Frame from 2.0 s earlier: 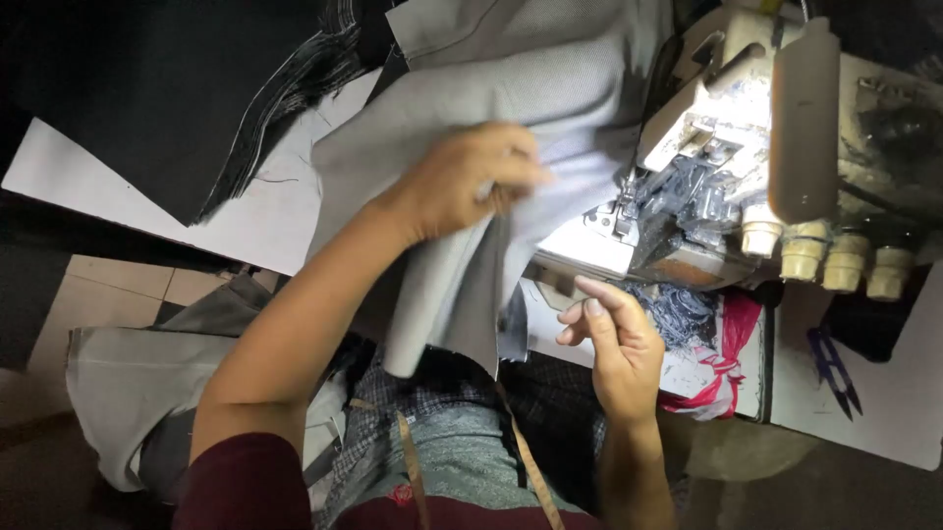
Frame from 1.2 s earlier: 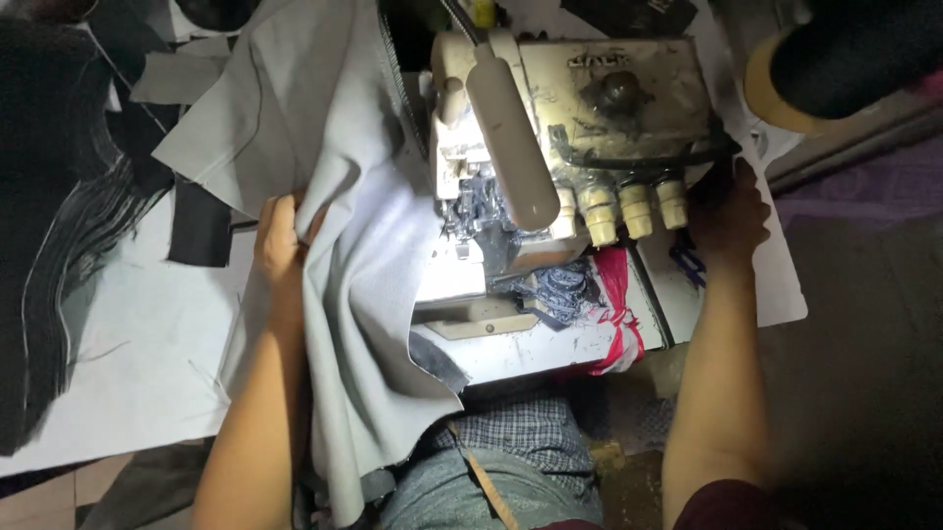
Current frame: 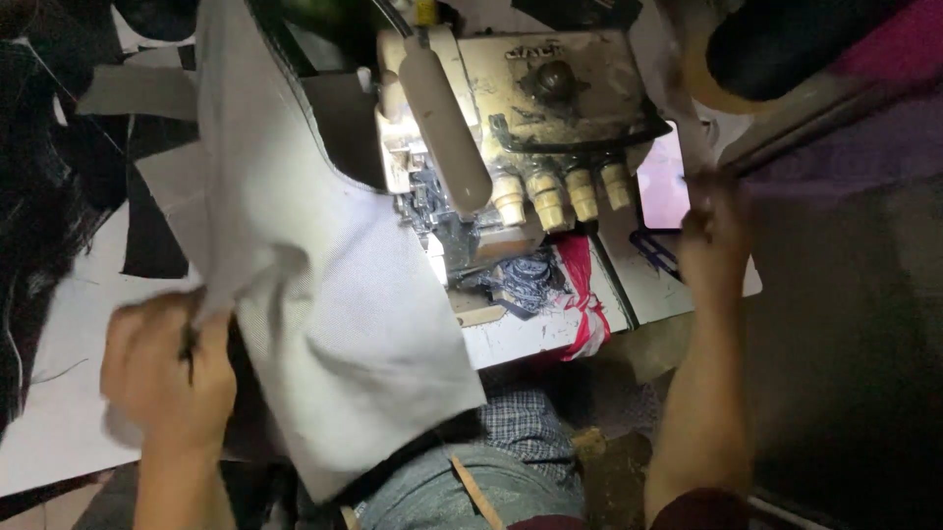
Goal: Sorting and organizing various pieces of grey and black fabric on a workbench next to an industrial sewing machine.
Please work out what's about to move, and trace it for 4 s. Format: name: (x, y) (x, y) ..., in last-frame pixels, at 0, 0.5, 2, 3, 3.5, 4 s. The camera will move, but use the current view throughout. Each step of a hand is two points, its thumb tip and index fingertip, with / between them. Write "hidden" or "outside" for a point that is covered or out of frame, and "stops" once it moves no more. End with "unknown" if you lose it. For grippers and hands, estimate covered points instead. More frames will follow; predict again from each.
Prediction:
grey fabric panel: (317, 258) (319, 265) (253, 283) (271, 358) outside outside
left hand: (211, 292)/(207, 302) (231, 302)/(176, 293) (179, 271)/(141, 265) (253, 486)/(270, 449) outside outside
right hand: (702, 217)/(692, 177) (409, 372)/(403, 375) (292, 357)/(277, 331) (463, 290)/(447, 283) outside outside

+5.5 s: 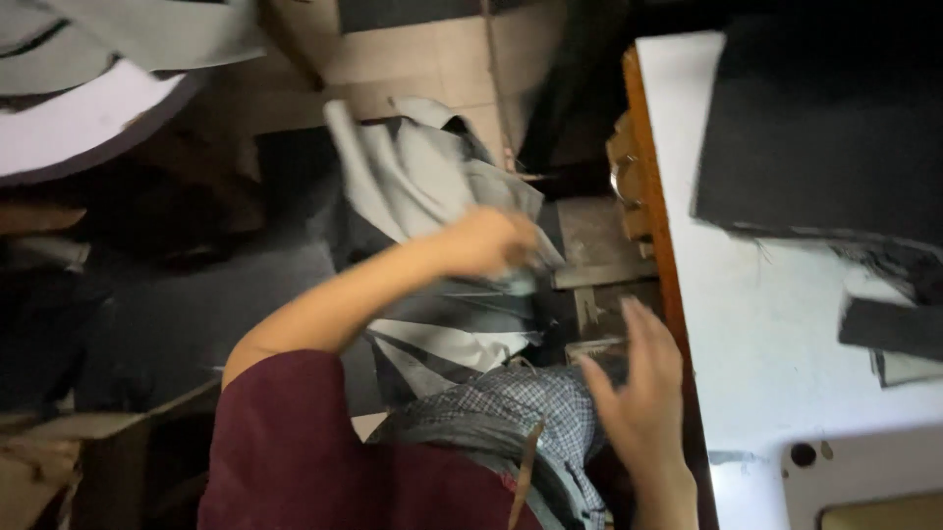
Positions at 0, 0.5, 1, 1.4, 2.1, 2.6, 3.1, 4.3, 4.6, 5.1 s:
grey fabric panel: (435, 191) (625, 423) (705, 392) (747, 441) (752, 484) (754, 493) (762, 505) (789, 516) (808, 516) (843, 511)
left hand: (529, 262)/(534, 250) (494, 395)/(494, 357) outside outside outside outside outside (897, 464)/(921, 487) (940, 478)/outside outside
right hand: (583, 359)/(622, 310) (904, 508)/(865, 438) outside outside outside outside outside outside outside outside

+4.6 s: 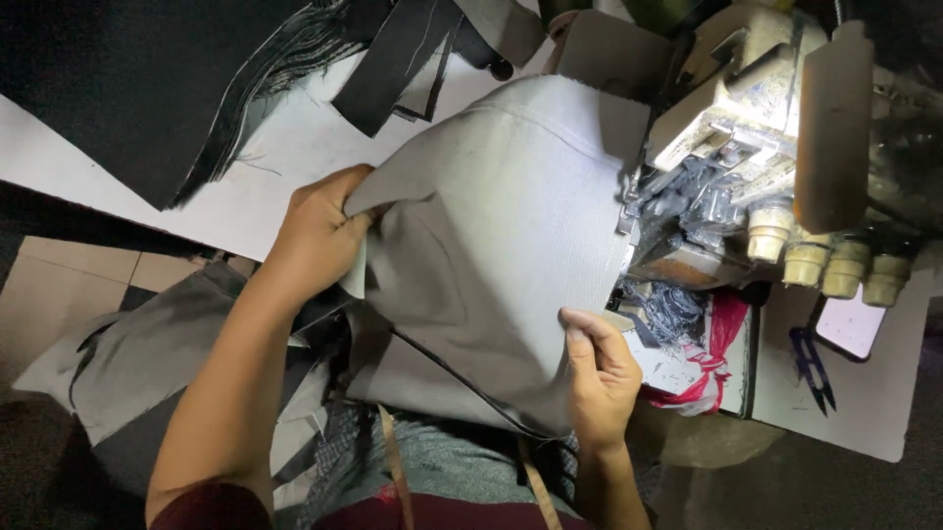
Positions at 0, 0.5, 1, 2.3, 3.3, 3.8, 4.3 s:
grey fabric panel: (486, 258) (492, 234) (470, 201) (453, 146) (476, 298) outside outside
left hand: (365, 210)/(383, 208) (423, 98)/(421, 86) (594, 371)/(614, 308) (511, 163)/(522, 135) (513, 178)/(491, 142) (54, 423)/(119, 432) outside
right hand: (574, 329)/(570, 313) (597, 331)/(596, 312) (615, 301)/(615, 275) (595, 315)/(592, 288) (658, 277)/(635, 275) (529, 320)/(526, 323) (359, 452)/(344, 436)

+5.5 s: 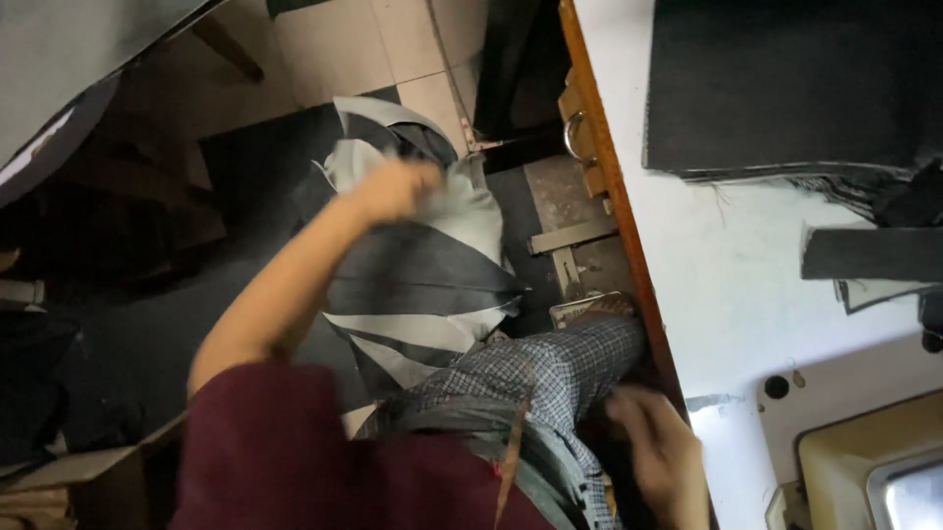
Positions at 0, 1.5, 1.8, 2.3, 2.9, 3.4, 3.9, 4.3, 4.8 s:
grey and black fabric panel: (427, 221) hidden hidden hidden (627, 500) outside outside (739, 380) (712, 401)
bundle of black and grey fabric: (420, 309) (401, 252) (416, 251) (448, 236) (698, 138) (811, 178) stops
left hand: (412, 202)/(425, 193) (395, 359)/(436, 298) (400, 310)/(431, 273) (385, 275)/(414, 211) outside (719, 464)/(795, 514) unknown

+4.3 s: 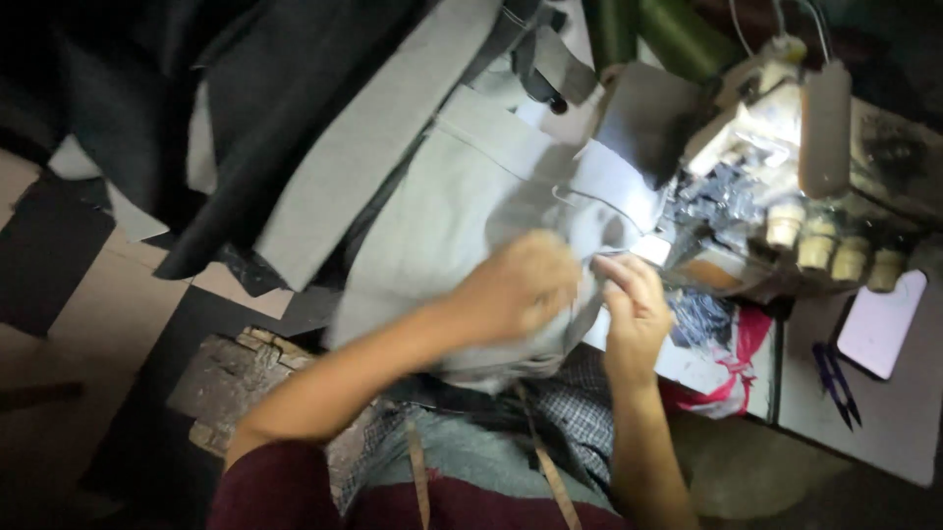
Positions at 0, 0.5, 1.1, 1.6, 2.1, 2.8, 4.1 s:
grey and black fabric panel: (471, 243) (511, 255) (521, 256) (542, 246) (545, 243) (578, 213) (586, 202)
left hand: (579, 312)/(571, 303) (628, 253)/(633, 240) (644, 269)/(667, 237) (586, 241)/(609, 219) (437, 276)/(451, 236) (515, 227)/(455, 120) (602, 225)/(569, 132)
right hand: (610, 288)/(604, 261) (581, 348)/(581, 344) (576, 386)/(562, 366) (602, 363)/(594, 334) (611, 311)/(608, 282) (620, 323)/(647, 294) (650, 288)/(650, 265)

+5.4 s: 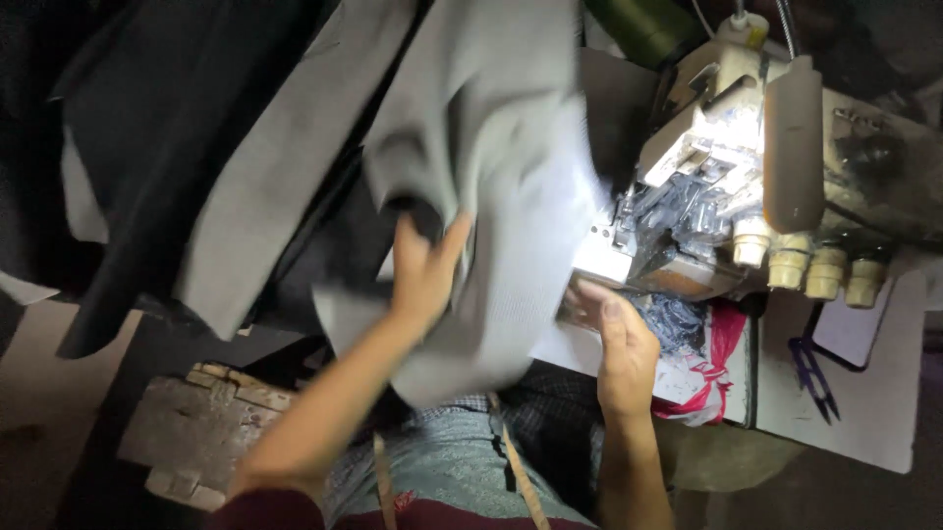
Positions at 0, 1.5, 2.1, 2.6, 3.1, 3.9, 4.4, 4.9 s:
grey and black fabric panel: (494, 206) (116, 505) (255, 487) (255, 487) (255, 487) (255, 487) (255, 487) hidden
grey and black fabric panel: (273, 169) (273, 169) (283, 124) (323, 108) (274, 200) (342, 289) (324, 246) (403, 233)
left hand: (468, 227)/(447, 207) outside (330, 71)/(299, 14) outside outside (290, 106)/(372, 73) unknown
right hand: (613, 301)/(581, 285) (269, 507)/(246, 510) (336, 364)/(320, 352) (381, 264)/(377, 185) (534, 417)/(547, 439) (393, 353)/(388, 334) (413, 352)/(422, 309) (430, 474)/(403, 444)

